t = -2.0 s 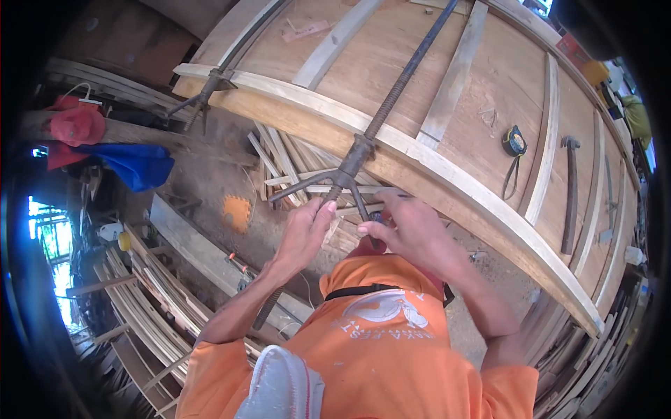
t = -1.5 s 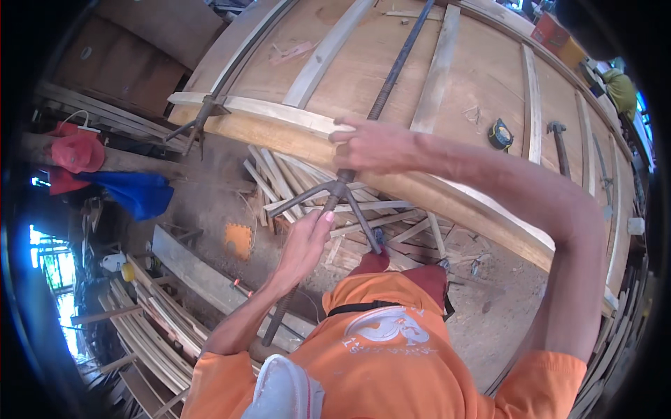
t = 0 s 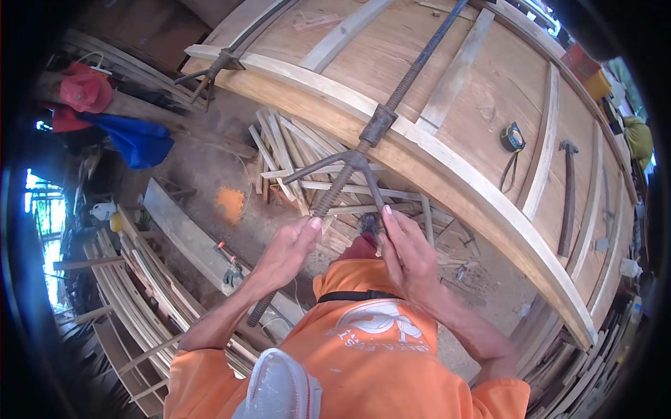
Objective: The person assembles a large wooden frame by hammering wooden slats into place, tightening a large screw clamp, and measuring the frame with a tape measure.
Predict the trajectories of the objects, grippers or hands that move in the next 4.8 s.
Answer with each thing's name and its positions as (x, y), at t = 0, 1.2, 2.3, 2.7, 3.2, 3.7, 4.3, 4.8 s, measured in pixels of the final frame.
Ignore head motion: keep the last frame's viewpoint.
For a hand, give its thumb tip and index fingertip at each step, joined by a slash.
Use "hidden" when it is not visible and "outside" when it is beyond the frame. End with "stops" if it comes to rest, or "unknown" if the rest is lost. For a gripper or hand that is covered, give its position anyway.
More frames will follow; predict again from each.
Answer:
right hand: (385, 236)/(386, 209) (406, 241)/(419, 250) (427, 253)/(436, 258) (328, 174)/(314, 140) (369, 198)/(359, 188) (409, 242)/(409, 234) (392, 199)/(393, 163) (437, 252)/(452, 256)

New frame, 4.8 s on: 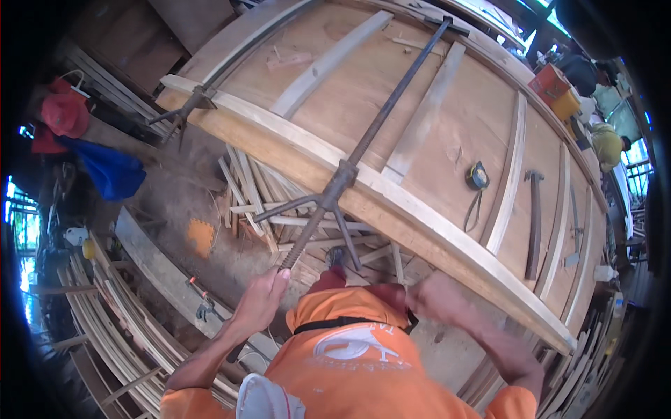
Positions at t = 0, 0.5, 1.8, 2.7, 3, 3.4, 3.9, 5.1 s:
long metal screw clamp with wing handle: (340, 182) (350, 174) (344, 183) (341, 189) (337, 191) (337, 193) (332, 204) (345, 183)
claw hammer with dark wooden handle: (536, 222) (536, 222) (536, 222) (536, 222) (536, 222) (536, 222) (536, 222) (536, 206)
left hand: (285, 270)/(279, 291) (289, 269)/(282, 285) (288, 268)/(284, 295) (257, 222)/(260, 220) (247, 147)/(277, 153) (275, 144)/(308, 171) (398, 249)/(382, 234) (360, 43)/(344, 36)
right hand: (404, 292)/(418, 294) (318, 187)/(322, 168) (330, 228)/(327, 232) (340, 225)/(323, 229) (351, 214)/(317, 240) (344, 215)/(327, 225) (297, 230)/(297, 227) (533, 213)/(544, 207)

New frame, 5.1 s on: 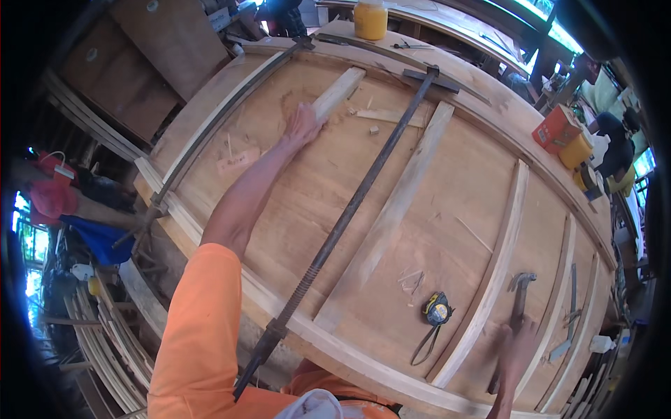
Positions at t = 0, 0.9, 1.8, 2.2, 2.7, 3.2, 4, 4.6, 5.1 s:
claw hammer with dark wooden handle: (517, 319) (400, 75) (395, 77) (406, 72) (445, 74) (468, 198) (466, 198) (460, 104) (369, 33)
left hand: (326, 117)/(309, 107) (330, 117)/(315, 107) (323, 116)/(312, 111) (302, 72)/(293, 66) (271, 140)/(261, 127) (327, 103)/(308, 87) (344, 97)/(321, 87) (344, 102)/(327, 94) (341, 99)/(329, 93)
right hand: (512, 325)/(528, 316) (387, 75)/(392, 68) (372, 60)/(377, 45) (375, 65)/(384, 52) (434, 67)/(440, 75) (465, 196)/(464, 204) (459, 196)/(458, 203) (459, 117)/(459, 109) (359, 40)/(372, 46)

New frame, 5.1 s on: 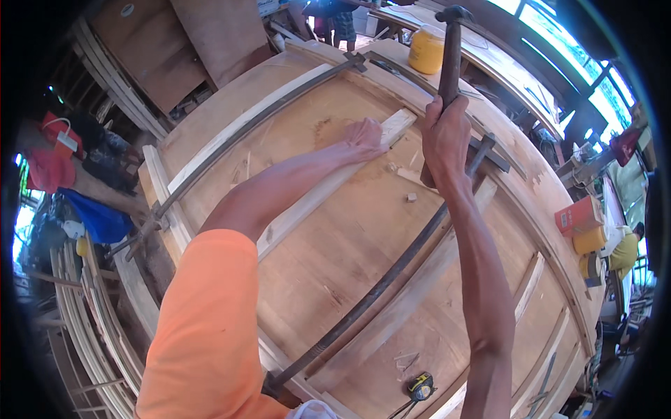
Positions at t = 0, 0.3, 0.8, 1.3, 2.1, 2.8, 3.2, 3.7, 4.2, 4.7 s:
claw hammer with dark wooden handle: (447, 92) (431, 125) (492, 145) (514, 317) (503, 396) (514, 124) (498, 98) (493, 101) (488, 88) (515, 79)
left hand: (385, 144)/(373, 133) (388, 145)/(376, 131) (390, 146)/(379, 135) (319, 168)/(309, 144) (197, 290)/(194, 275) (227, 285)/(201, 270) (223, 297)/(196, 275) stops
right hand: (432, 97)/(442, 107) (424, 119)/(431, 132) (491, 139)/(487, 155) (503, 302)/(501, 310) (518, 350)/(519, 325) (517, 135)/(526, 127) (512, 109)/(511, 99) (509, 113)/(505, 107) (495, 104)/(498, 97) (509, 91)/(514, 86)

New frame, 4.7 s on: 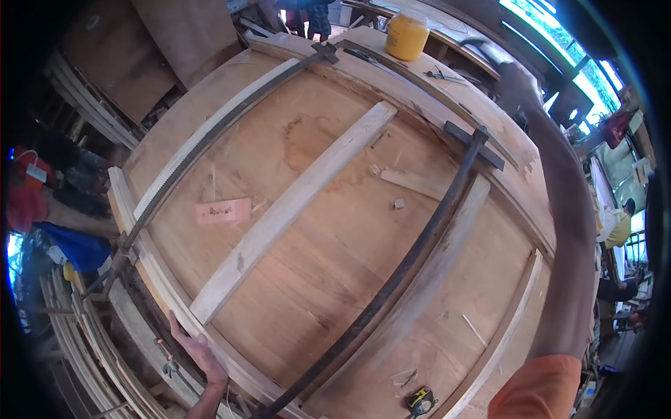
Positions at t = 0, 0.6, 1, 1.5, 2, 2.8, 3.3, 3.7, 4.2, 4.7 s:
long metal screw clamp with wing handle: (268, 412) (268, 412) (268, 412) (268, 412) (268, 412) (266, 403) (272, 393) (253, 405) (231, 411) (230, 414)
claw hammer with dark wooden handle: (503, 65) (460, 99) (446, 98) (513, 310) (456, 360) (452, 401) stops
left hand: (197, 334)/(169, 311) (195, 326)/(171, 310) (195, 342)/(168, 320) (202, 323)/(174, 304) (201, 378)/(209, 360) (235, 412)/(238, 399) (236, 405)/(233, 408) outside outside (217, 418)/outside
right hand: (493, 78)/(498, 72) (483, 109)/(481, 104) (468, 115)/(465, 109) (499, 309)/(506, 304) (454, 348)/(464, 346) outside (245, 416)/(254, 414) outside outside outside

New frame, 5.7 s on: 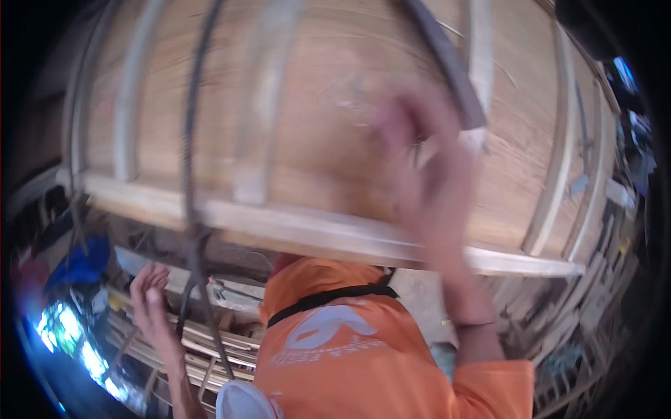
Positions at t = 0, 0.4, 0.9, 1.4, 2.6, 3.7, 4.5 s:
long metal screw clamp with wing handle: (195, 243) (223, 236) (224, 242) (231, 245) (223, 235) (231, 216) (229, 207)
claw hammer with dark wooden handle: (449, 58) (497, 64) (387, 233) (392, 254) (401, 163) (375, 275) (375, 275)
left hand: (150, 284)/(149, 262) (198, 275)/(174, 247) (183, 286)/(173, 269) (184, 285)/(175, 271) (186, 274)/(178, 251) (195, 262)/(203, 268) (202, 250)/(193, 255)
right hand: (373, 128)/(383, 96) (484, 59)/(497, 43) (412, 280)/(404, 270) (364, 305)/(422, 254) (416, 197)/(441, 140) (220, 256)/(225, 244) (241, 257)/(256, 252)

